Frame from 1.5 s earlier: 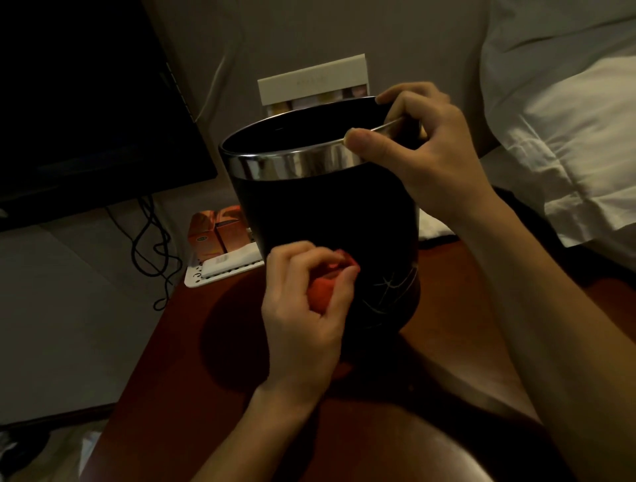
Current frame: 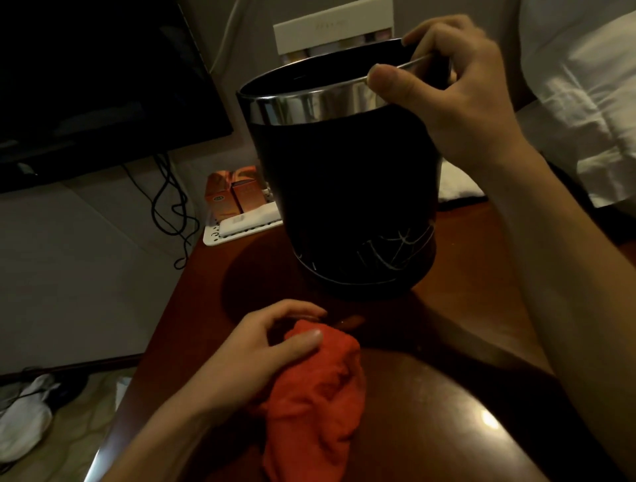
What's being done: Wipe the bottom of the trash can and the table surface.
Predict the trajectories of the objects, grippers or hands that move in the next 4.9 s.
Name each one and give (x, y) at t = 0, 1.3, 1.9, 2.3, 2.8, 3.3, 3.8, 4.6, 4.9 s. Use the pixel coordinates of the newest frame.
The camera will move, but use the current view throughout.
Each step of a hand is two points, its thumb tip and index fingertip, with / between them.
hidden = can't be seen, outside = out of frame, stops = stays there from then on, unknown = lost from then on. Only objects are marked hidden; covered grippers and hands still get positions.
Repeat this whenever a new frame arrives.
red cloth: (314, 398) (336, 343) (324, 342) (317, 326) (325, 260) (324, 250) (309, 252) (320, 242) (308, 265)
left hand: (324, 335)/(330, 314) (360, 346)/(333, 344) (365, 341)/(336, 325) (351, 316)/(337, 302) (353, 241)/(348, 228) (351, 234)/(345, 210) (336, 236)/(318, 213) (345, 228)/(331, 214) (331, 250)/(319, 235)
right hand: (385, 59)/(414, 78) (384, 63)/(411, 80) (382, 63)/(414, 76) (380, 66)/(405, 82) (376, 69)/(413, 81) (371, 72)/(411, 82) (330, 71)/(382, 92) (361, 64)/(390, 80) (367, 61)/(403, 79)

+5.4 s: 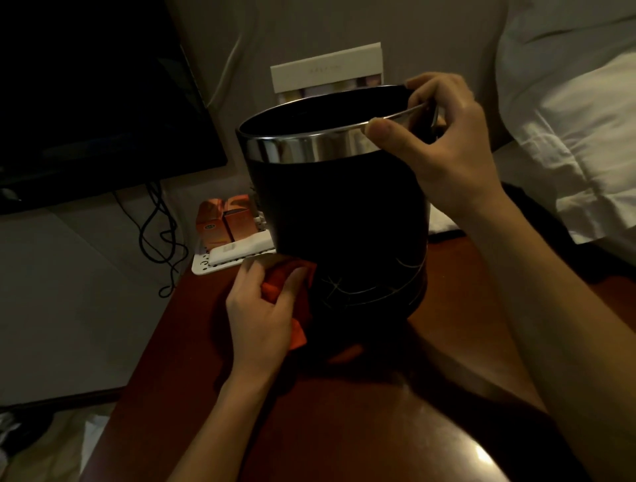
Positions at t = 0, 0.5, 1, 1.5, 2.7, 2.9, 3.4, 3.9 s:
red cloth: (286, 296) (308, 308) (295, 293) (300, 272) (298, 305) (283, 309) (283, 309) (291, 297)
left hand: (301, 265)/(293, 254) (333, 296)/(321, 283) (323, 274)/(310, 260) (323, 256)/(306, 247) (324, 291)/(313, 280) (310, 294)/(296, 288) (307, 290)/(292, 286) (318, 281)/(303, 269)
right hand: (375, 120)/(402, 116) (370, 119)/(407, 114) (367, 123)/(407, 112) (363, 123)/(403, 118) (363, 122)/(384, 119) (378, 120)/(400, 112) (365, 128)/(395, 119) (338, 134)/(371, 129)

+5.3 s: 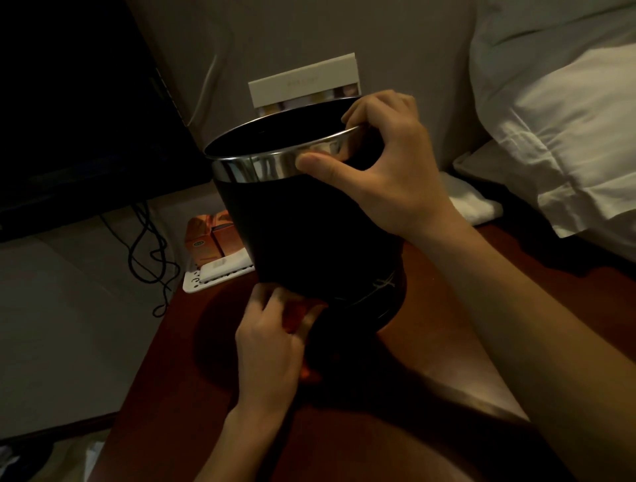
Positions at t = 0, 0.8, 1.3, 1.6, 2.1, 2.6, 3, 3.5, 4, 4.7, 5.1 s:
black trash can with chrome rim: (316, 221) (305, 223) stops
red cloth: (297, 321) (266, 322) (290, 325) (271, 316) (285, 331) (300, 332) (312, 328) (313, 323) (288, 335) (261, 337) (289, 334)
left hand: (317, 309)/(304, 288) (289, 300)/(272, 286) (310, 320)/(296, 297) (302, 304)/(281, 287) (302, 324)/(291, 303) (327, 326)/(312, 299) (337, 321)/(322, 306) (338, 314)/(322, 298) (314, 329)/(299, 313) (288, 318)/(267, 316) (316, 327)/(303, 306)
right hand: (304, 152)/(342, 139) (312, 155)/(342, 142) (301, 157)/(334, 145) (299, 157)/(334, 142) (298, 157)/(333, 144) (295, 157)/(331, 143) (295, 155)/(331, 141) (294, 159)/(331, 145) (329, 155)/(347, 131) (293, 158)/(330, 151) (288, 157)/(327, 151)

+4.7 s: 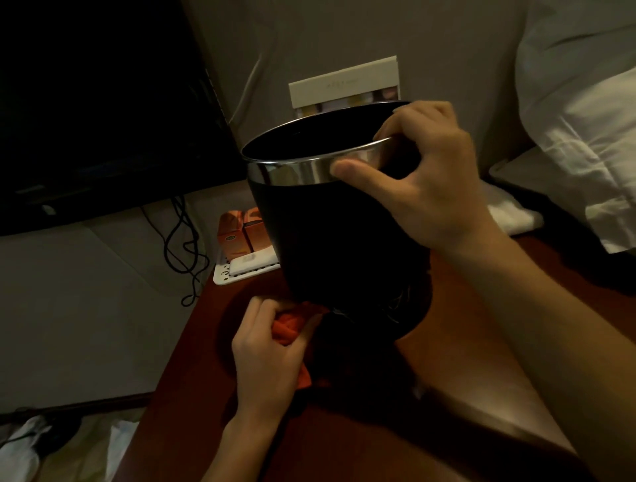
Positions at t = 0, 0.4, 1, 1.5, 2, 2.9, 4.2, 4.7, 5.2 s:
red cloth: (293, 332) (319, 332) (324, 330) (329, 323) (327, 327) (311, 324) (339, 311) (320, 306) (276, 318)
left hand: (320, 316)/(300, 312) (346, 327)/(334, 305) (349, 326)/(337, 299) (351, 317)/(335, 291) (348, 323)/(333, 300) (337, 309)/(314, 298) (368, 296)/(343, 287) (334, 302)/(318, 293) (297, 298)/(276, 302)
right hand: (342, 159)/(376, 153) (337, 157)/(373, 153) (338, 156)/(375, 152) (340, 153)/(375, 152) (349, 151)/(369, 151) (339, 150)/(372, 151) (340, 146)/(372, 153) (354, 151)/(373, 141) (358, 149)/(374, 143)

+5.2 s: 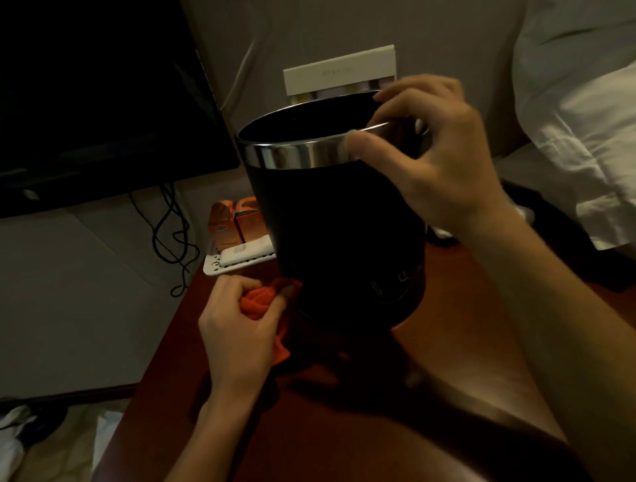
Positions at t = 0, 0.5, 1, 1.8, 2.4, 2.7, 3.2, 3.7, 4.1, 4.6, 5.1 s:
black trash can with chrome rim: (341, 211) (342, 212) (344, 211) (346, 209) (348, 211) (347, 209) (348, 211) (348, 211) (352, 211) (349, 210) (354, 208)
red cloth: (265, 309) (283, 316) (325, 327) (289, 304) (325, 320) (328, 309) (300, 321) (307, 306) (311, 301) (316, 296) (339, 317)
left hand: (288, 290)/(266, 292) (309, 295)/(288, 297) (343, 323)/(338, 286) (315, 287)/(296, 279) (345, 313)/(333, 284) (347, 306)/(333, 280) (323, 305)/(303, 299) (331, 286)/(311, 280) (341, 285)/(323, 276) (343, 279)/(320, 271) (364, 301)/(349, 289)
right hand: (353, 136)/(369, 131) (358, 131)/(373, 132) (342, 131)/(369, 142) (388, 117)/(397, 122) (351, 129)/(369, 137) (351, 127)/(370, 137) (354, 139)/(374, 134) (344, 131)/(364, 135) stops

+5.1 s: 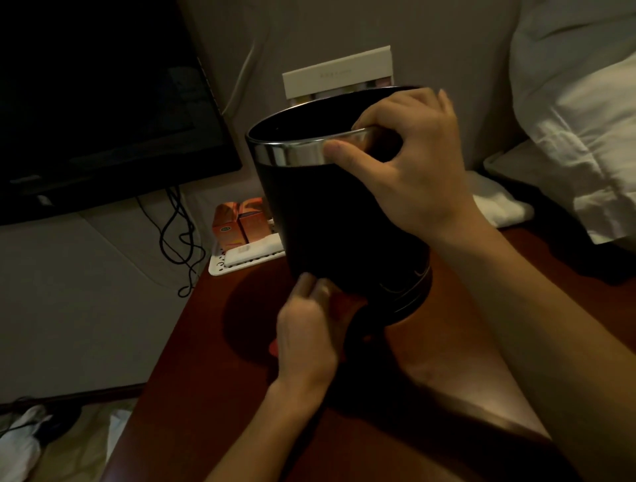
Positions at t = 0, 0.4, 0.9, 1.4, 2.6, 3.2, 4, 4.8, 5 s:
red cloth: (338, 312) (333, 304) (320, 382) (315, 373) (320, 369) (319, 357) (332, 391) (329, 407) (332, 404)
left hand: (362, 297)/(347, 285) (357, 296)/(342, 275) (332, 358)/(331, 329) (327, 368)/(291, 346) (326, 331)/(328, 299) (336, 346)/(318, 329) (341, 399)/(354, 390) (357, 440)/(355, 378) (359, 424)/(355, 368)
right hand: (335, 132)/(355, 140) (334, 133)/(353, 139) (345, 123)/(361, 132) (343, 123)/(361, 134) (344, 122)/(360, 133) (334, 124)/(350, 137) stops

